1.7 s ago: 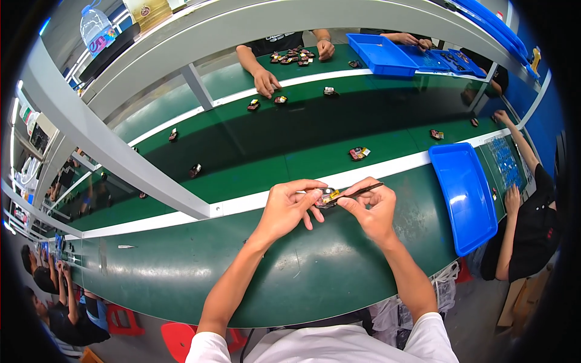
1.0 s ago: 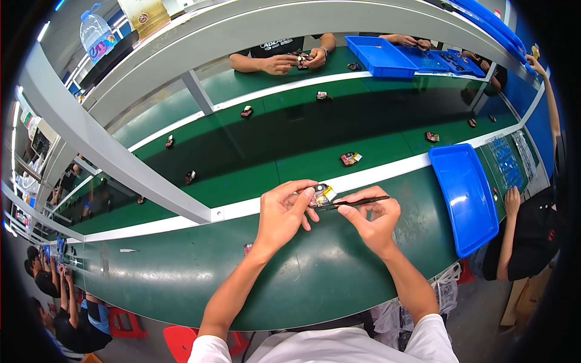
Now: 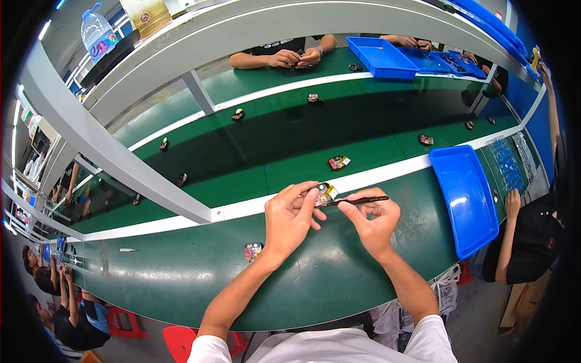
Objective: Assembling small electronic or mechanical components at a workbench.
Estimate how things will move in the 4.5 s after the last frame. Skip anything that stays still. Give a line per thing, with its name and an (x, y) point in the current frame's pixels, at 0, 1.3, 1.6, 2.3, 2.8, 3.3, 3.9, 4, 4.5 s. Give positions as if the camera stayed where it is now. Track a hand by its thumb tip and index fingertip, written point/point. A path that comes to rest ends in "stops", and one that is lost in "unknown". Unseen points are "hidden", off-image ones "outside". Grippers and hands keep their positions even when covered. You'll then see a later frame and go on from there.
black tweezers: (358, 201) (359, 197) (359, 198) (357, 204) (358, 207) (356, 212) (345, 216) (343, 215) (356, 193)
small black module with yellow-taped battery: (324, 193) (340, 208) (341, 209) (329, 199) (336, 200) (333, 201) (330, 211) (328, 211) (237, 166)
left hand: (317, 190)/(319, 184) (324, 204)/(332, 203) (325, 206)/(332, 206) (313, 192)/(319, 192) (320, 197)/(324, 192) (322, 202)/(320, 192) (318, 204)/(317, 198) (315, 202)/(314, 196) (230, 162)/(225, 162)
right hand: (343, 204)/(352, 199) (344, 209)/(351, 201) (343, 211)/(350, 203) (343, 210)/(349, 204) (341, 211)/(347, 209) (337, 212)/(344, 212) (333, 217)/(335, 217) (333, 215)/(335, 214) (345, 196)/(349, 192)

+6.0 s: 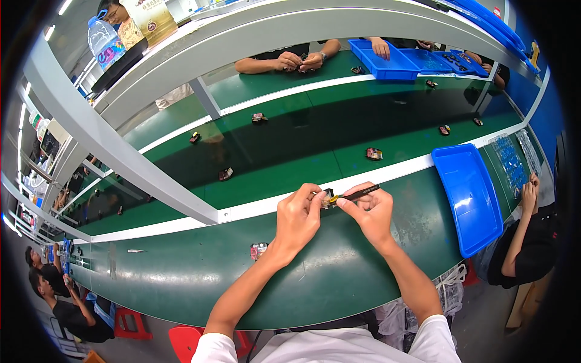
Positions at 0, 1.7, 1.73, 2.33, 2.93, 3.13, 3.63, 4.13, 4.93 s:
left hand: (321, 194)/(319, 193) (319, 195)/(319, 201) (319, 194)/(318, 201) (312, 186)/(311, 188) (317, 192)/(318, 191) stops
right hand: (342, 201)/(347, 194) (342, 206)/(347, 200) (343, 206)/(348, 199) (343, 205)/(350, 200) (344, 203)/(349, 195) (345, 201)/(349, 195) (343, 206)/(352, 199) (347, 199)/(353, 192) (353, 199)/(359, 192)

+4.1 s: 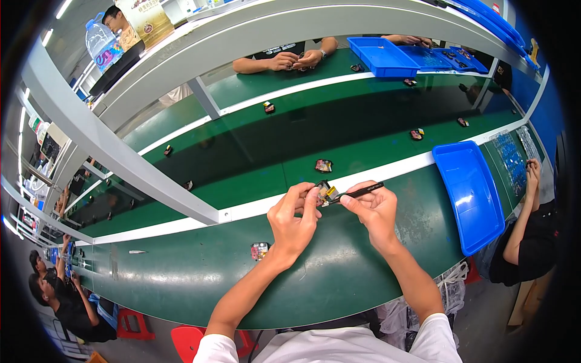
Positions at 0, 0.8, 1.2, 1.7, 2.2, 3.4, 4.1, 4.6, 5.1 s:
black tweezers: (358, 192) (361, 194) (359, 195) (361, 194) (363, 194) (366, 193) (364, 203) (363, 210) (366, 186)
small black module with yellow-taped battery: (326, 193) (326, 193) (331, 195) (337, 197) (340, 203) (348, 202) (356, 200) (361, 196) (311, 171)
left hand: (316, 190)/(313, 186) (314, 188)/(312, 185) (317, 190)/(316, 186) (320, 193)/(319, 189) (324, 190)/(329, 192) (326, 194)/(328, 192) (327, 192)/(330, 189) (335, 198)/(333, 192) (308, 164)/(305, 161)
right hand: (344, 197)/(351, 191) (350, 197)/(357, 191) (345, 201)/(352, 194) (346, 201)/(351, 193) (349, 201)/(355, 195) (352, 201)/(358, 192) (348, 208)/(354, 203) (349, 210)/(355, 210) (357, 191)/(362, 189)

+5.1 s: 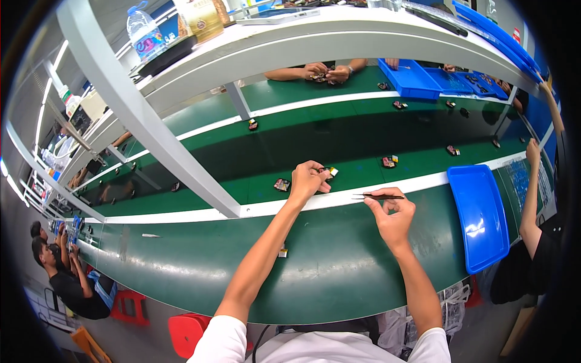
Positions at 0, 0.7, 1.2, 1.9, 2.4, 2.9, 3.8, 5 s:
small black module with yellow-taped battery: (328, 173) (307, 174) stops
small black module with yellow-taped battery: (282, 185) (275, 187) (326, 187) (342, 194) (346, 196) (349, 198) stops
left hand: (327, 172)/(324, 170) (273, 182)/(268, 184) (321, 183)/(322, 182) (338, 187)/(333, 192) (342, 189)/(335, 194) (345, 193)/(343, 195) (343, 191)/(349, 198) (343, 194)/(349, 196)

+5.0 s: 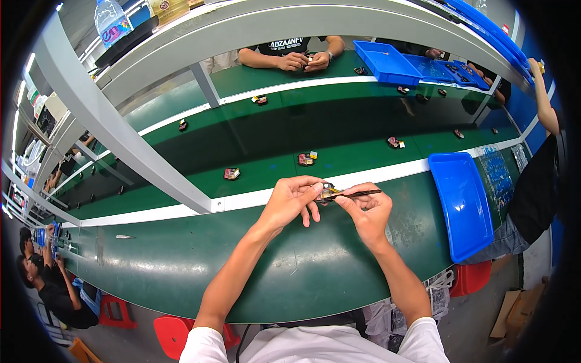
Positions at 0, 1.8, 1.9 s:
black tweezers: (356, 194) (342, 213) (342, 213)
right hand: (339, 197)/(346, 193) (331, 207)/(334, 210) (330, 207)/(333, 209)

